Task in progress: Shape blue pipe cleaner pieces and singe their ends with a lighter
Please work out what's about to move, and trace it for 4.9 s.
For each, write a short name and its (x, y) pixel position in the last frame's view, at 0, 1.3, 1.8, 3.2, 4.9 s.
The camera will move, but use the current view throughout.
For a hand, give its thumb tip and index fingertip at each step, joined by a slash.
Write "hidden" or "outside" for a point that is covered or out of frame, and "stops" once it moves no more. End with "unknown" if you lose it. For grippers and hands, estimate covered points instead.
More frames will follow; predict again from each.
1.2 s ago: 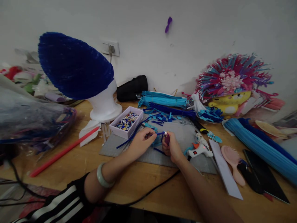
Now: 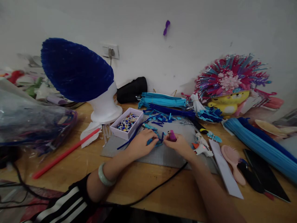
short dark blue pipe cleaner piece: (162, 138) (160, 134) (160, 134) (152, 132) hidden
left hand: (158, 139)/(157, 143) (156, 134)/(152, 140) (156, 135)/(152, 140) (155, 136)/(153, 130) (156, 136)/(154, 140)
right hand: (163, 141)/(166, 143) (169, 133)/(169, 143) (167, 131)/(168, 143) (161, 137)/(161, 137) (167, 127)/(169, 143)

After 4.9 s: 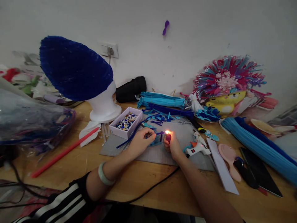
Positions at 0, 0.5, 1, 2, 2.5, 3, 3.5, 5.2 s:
purple lighter: (168, 138) (169, 138) (169, 137) (169, 134) (170, 134) (174, 132) (176, 130) (167, 137)
dark blue pipe cleaner piece: (161, 138) (161, 138) (161, 138) (163, 132) (158, 129) (160, 133) (160, 134) (158, 131)
left hand: (155, 135)/(153, 138) (155, 135)/(153, 138) (153, 133)/(152, 137) (148, 131)/(150, 129) (156, 137)/(157, 142) (153, 139)/(152, 144) (152, 139)/(150, 144) (152, 133)/(150, 139)

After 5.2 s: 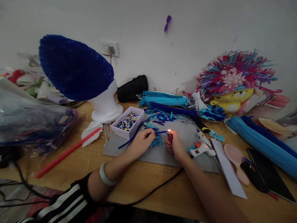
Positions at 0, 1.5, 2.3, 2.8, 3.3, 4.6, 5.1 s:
right hand: (168, 125)/(169, 143) (157, 140)/(158, 142) (169, 130)/(170, 142) (168, 131)/(169, 143) stops

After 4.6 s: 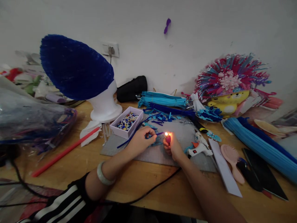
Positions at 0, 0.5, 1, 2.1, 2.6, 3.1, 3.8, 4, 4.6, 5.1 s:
purple lighter: (168, 139) (168, 140) (178, 130) (177, 131) (179, 130) (179, 130) (177, 133) (176, 133) (170, 136) (171, 138)
light blue pipe cleaner piece: hidden hidden (167, 136) (162, 136) (164, 134) (161, 135) (148, 118) (144, 116) (154, 129) (161, 132)
left hand: (155, 136)/(153, 139) (155, 136)/(154, 139) (151, 132)/(151, 134) (156, 135)/(156, 139) (155, 133)/(153, 138) (158, 138)/(157, 143) (142, 122)/(144, 131) (139, 120)/(141, 129) (153, 130)/(152, 140) (155, 133)/(154, 144)
right hand: (166, 133)/(168, 144) (166, 131)/(167, 144) (168, 130)/(171, 136) (163, 133)/(166, 137) (167, 130)/(172, 134) (168, 132)/(172, 134) (174, 125)/(172, 130) (175, 124)/(172, 130) (170, 124)/(166, 138) (169, 128)/(171, 142)

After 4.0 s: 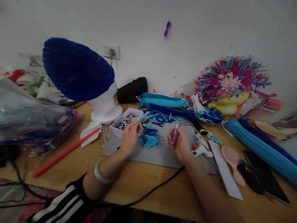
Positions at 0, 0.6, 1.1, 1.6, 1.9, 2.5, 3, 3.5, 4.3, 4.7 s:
purple lighter: (175, 134) (170, 137) (171, 139) (171, 140) (170, 140) (170, 139) (170, 136) (171, 134) (168, 139) (167, 140)
light blue pipe cleaner piece: (143, 117) (154, 130) (160, 134) (161, 134) (161, 134) (161, 134) (160, 138) (156, 135) (156, 133) (159, 134)
left hand: (138, 121)/(141, 130) (153, 132)/(151, 141) (155, 135)/(154, 145) (155, 135)/(154, 145) (155, 135)/(154, 145) (155, 135)/(154, 145) (159, 137)/(158, 148) (155, 135)/(153, 133) (152, 134)/(151, 138) (153, 135)/(152, 139)
right hand: (175, 125)/(172, 131) (170, 125)/(166, 140) (168, 130)/(170, 144) (169, 130)/(170, 144) (168, 129)/(169, 144) (171, 128)/(169, 144) (159, 136)/(160, 141) (161, 136)/(163, 138) (168, 129)/(166, 143) (166, 130)/(166, 144)

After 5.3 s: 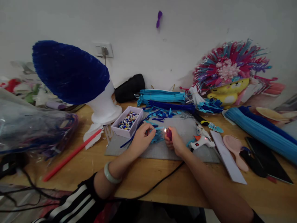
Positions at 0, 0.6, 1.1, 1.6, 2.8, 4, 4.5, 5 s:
purple lighter: (169, 134) (169, 134) (168, 134) (174, 123) (176, 125) (173, 131) stops
left hand: (154, 130)/(153, 134) (155, 131)/(154, 134) (155, 131)/(154, 135) (148, 123)/(149, 124) (156, 131)/(155, 136) stops
right hand: (167, 127)/(169, 138) (166, 126)/(168, 139) (167, 126)/(168, 138) (165, 126)/(166, 129) (166, 126)/(170, 131) (170, 122)/(172, 135) unknown

